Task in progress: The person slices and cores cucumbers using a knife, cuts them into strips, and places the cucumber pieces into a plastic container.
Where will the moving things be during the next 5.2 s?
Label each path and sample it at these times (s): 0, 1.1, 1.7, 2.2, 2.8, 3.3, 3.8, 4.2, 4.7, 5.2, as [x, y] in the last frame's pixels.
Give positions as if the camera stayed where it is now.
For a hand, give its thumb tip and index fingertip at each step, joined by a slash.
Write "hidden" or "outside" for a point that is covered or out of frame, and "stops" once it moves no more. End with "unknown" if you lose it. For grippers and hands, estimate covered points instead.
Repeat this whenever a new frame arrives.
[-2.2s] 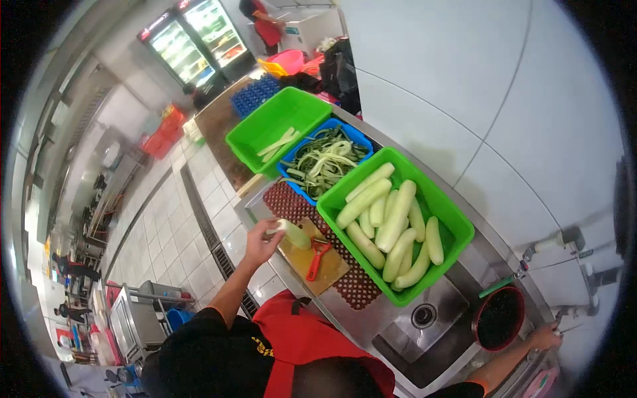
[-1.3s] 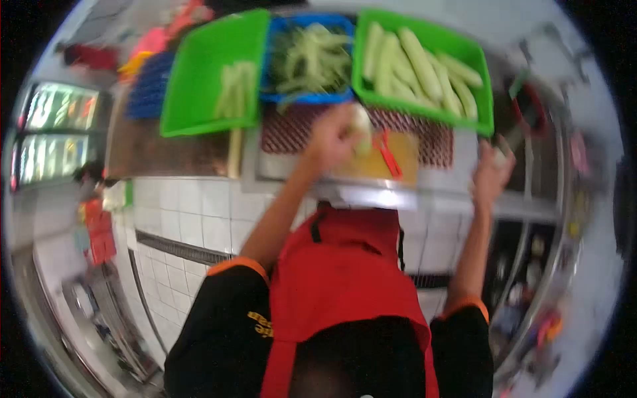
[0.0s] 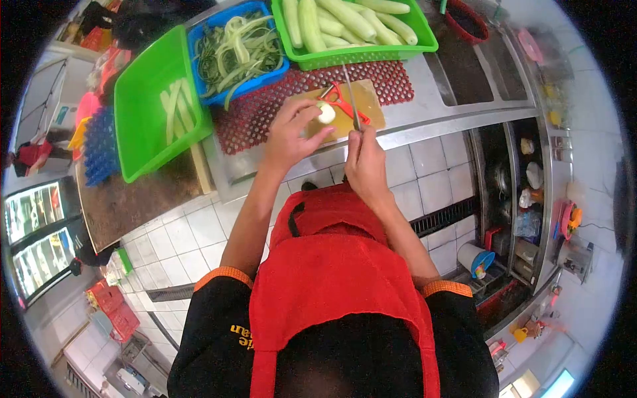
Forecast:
white-handled knife: [352, 101] [360, 115] [399, 103] [372, 85] [347, 80] [337, 119] [330, 112] [330, 115] stops
peeled cucumber: [324, 113] [314, 99] [308, 93] [340, 104] [330, 102] [326, 107] [325, 104] [328, 105] [331, 105] [335, 108]
left hand: [325, 124]/[320, 111] [324, 102]/[309, 85] [258, 90]/[267, 84] [318, 109]/[312, 99] [329, 99]/[325, 94] [320, 96]/[314, 90] [316, 96]/[310, 89] [319, 102]/[314, 94] [337, 108]/[336, 91] [336, 114]/[336, 97]
right hand: [352, 134]/[357, 131] [354, 136]/[361, 133] [350, 131]/[380, 105] [328, 112]/[362, 89] [321, 118]/[349, 82] [338, 143]/[346, 143] [339, 152]/[343, 146] [336, 142]/[340, 137] [339, 140]/[343, 135] [336, 137]/[338, 134]

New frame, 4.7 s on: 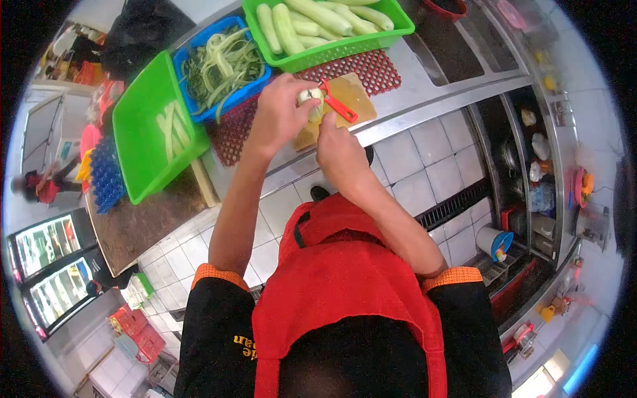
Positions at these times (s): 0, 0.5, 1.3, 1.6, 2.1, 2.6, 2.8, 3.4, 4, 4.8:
white-handled knife: [318, 111] [319, 112] [317, 114] [318, 118] [319, 122] [321, 123] [327, 132] [358, 84] [372, 101] [242, 14]
red vegetable peeler: [338, 104] [338, 104] [338, 104] [338, 104] [338, 104] [338, 104] [338, 104] [338, 104] [347, 103] [223, 25]
peeled cucumber: [312, 101] [315, 104] [309, 102] [313, 107] [315, 110] [316, 108] [310, 106] [312, 92] [294, 122] [279, 121]
peeled cucumber half: hidden hidden hidden hidden hidden hidden hidden [322, 85] [301, 111] [292, 83]
left hand: [317, 103]/[314, 87] [317, 109]/[314, 93] [316, 106]/[310, 87] [319, 111]/[313, 91] [322, 114]/[319, 94] [320, 112]/[316, 92] [314, 109]/[307, 88] [325, 79]/[315, 71] [292, 102]/[287, 110] [248, 96]/[269, 101]
right hand: [326, 135]/[329, 129] [324, 132]/[326, 130] [325, 140]/[327, 133] [324, 134]/[327, 133] [325, 131]/[325, 134] [330, 139]/[332, 138] [340, 157]/[342, 152] [337, 102]/[353, 89] [364, 114]/[364, 107] [236, 24]/[250, 23]

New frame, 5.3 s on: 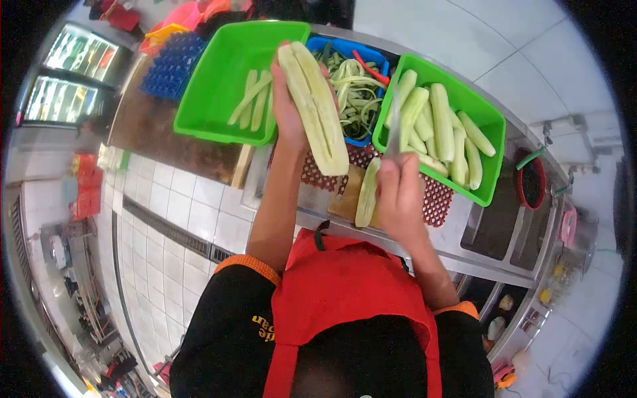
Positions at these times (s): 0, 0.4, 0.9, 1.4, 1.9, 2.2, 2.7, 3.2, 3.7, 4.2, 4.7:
white-handled knife: [394, 131] [354, 143] [353, 155] hidden hidden hidden [321, 27] [364, 74] [368, 47] [354, 81] [356, 90]
peeled cucumber: [314, 107] [312, 64] [320, 80] [325, 109] [330, 153] [346, 140] [343, 78] [337, 98] [319, 118] [336, 156] [333, 168]
peeled cucumber quarter: hidden hidden [339, 80] [342, 106] [353, 151] [369, 146] [350, 71] [350, 94] [344, 112] stops
left hand: [269, 68]/[295, 43] [245, 20]/[310, 13] [248, 24]/[314, 15] [218, 25]/[280, 4] [226, 47]/[289, 18] [236, 73]/[297, 28] [368, 66]/[335, 53] [362, 98]/[338, 81] [293, 89]/[325, 80] [305, 134]/[362, 113] [304, 142]/[365, 136]
right hand: [384, 164]/[390, 167] [349, 180]/[360, 184] [344, 168]/[354, 167] [336, 179]/[337, 147] [324, 191]/[335, 135] [341, 138]/[353, 120] [371, 70]/[373, 61] [351, 83]/[359, 86] [375, 62]/[374, 68] [405, 84]/[418, 75] [411, 93]/[421, 90]

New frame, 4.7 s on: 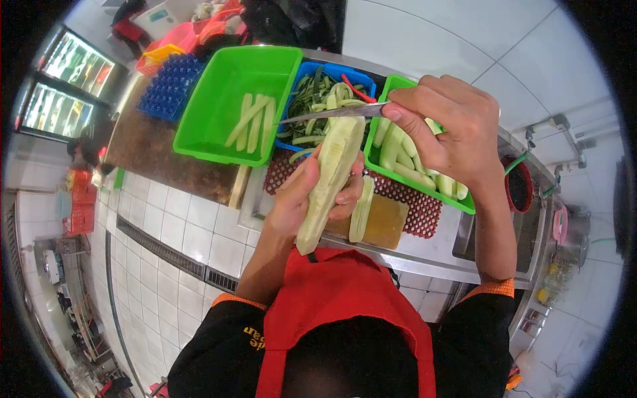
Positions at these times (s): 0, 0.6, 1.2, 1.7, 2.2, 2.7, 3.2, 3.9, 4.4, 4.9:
white-handled knife: [348, 111] [346, 119] [326, 186] [348, 201] [324, 222] [314, 269] [315, 300] [344, 104] [376, 128] [358, 110]
peeled cucumber: [329, 181] [330, 183] [333, 236] [332, 247] [330, 243] [335, 242] [328, 245] [297, 109] [249, 104] [278, 109]
left hand: [304, 158]/[356, 152] [306, 158]/[355, 141] [297, 199]/[352, 197] [303, 210]/[345, 206] [302, 212]/[340, 204] [308, 210]/[345, 201] [305, 206]/[322, 209] [285, 80]/[300, 79] [230, 77]/[252, 73] [248, 77]/[281, 61]
right hand: [394, 112]/[403, 109] [393, 119]/[401, 112] [365, 183]/[372, 182] [358, 203]/[365, 201] [354, 223]/[359, 220] [343, 267]/[348, 261] [342, 295]/[350, 288] [331, 116]/[339, 113] [363, 133]/[364, 131] [359, 130]/[356, 124]

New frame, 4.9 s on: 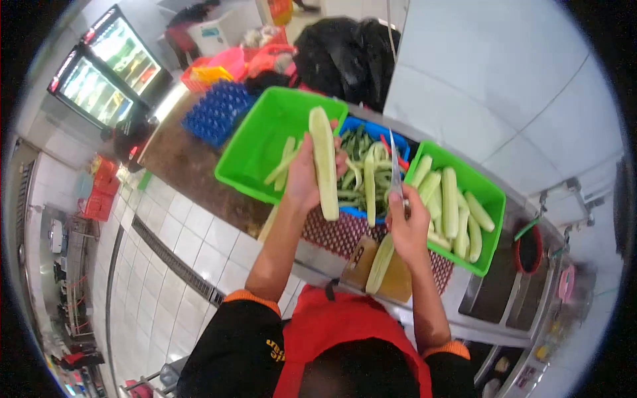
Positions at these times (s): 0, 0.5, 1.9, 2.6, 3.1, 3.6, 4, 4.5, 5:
white-handled knife: [396, 177] [392, 188] [422, 282] [438, 205] [423, 201] [407, 204] [318, 265] [240, 310] [230, 326]
peeled cucumber: [324, 163] [316, 154] [293, 169] stops
peeled cucumber quarter: [370, 189] [370, 189] [369, 192] [401, 249] [394, 251] [387, 250] [333, 271] [240, 340] [233, 347]
left hand: [307, 132]/[336, 122] [292, 130]/[313, 116] [373, 192]/[363, 183] [382, 229]/[403, 231] [381, 240]/[399, 230] [374, 236]/[393, 227] [313, 261]/[348, 259] [238, 321]/[247, 315] [227, 326]/[231, 321]
right hand: [394, 196]/[392, 189] [390, 211]/[394, 190] [414, 295]/[414, 288] [456, 216]/[459, 209] [443, 210]/[449, 205] [429, 212]/[433, 209] [362, 243]/[363, 240] [238, 309]/[239, 300] [230, 325]/[232, 317]

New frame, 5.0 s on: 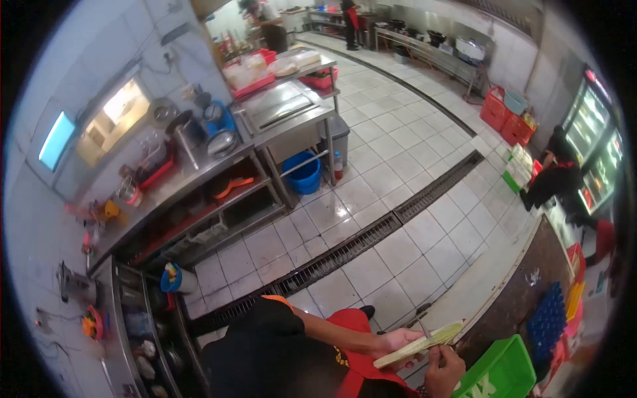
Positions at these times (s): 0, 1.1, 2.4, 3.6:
white-handled knife: [431, 340] [351, 358] [400, 373] outside
peeled cucumber quarter: [418, 345] [357, 360] [391, 365] outside
left hand: [428, 332]/[434, 345] [364, 344]/[387, 350] [405, 349]/[419, 358] [448, 391]/[458, 397]
right hand: [435, 348]/[436, 346] [362, 374]/[365, 372] [381, 371]/[390, 366] outside

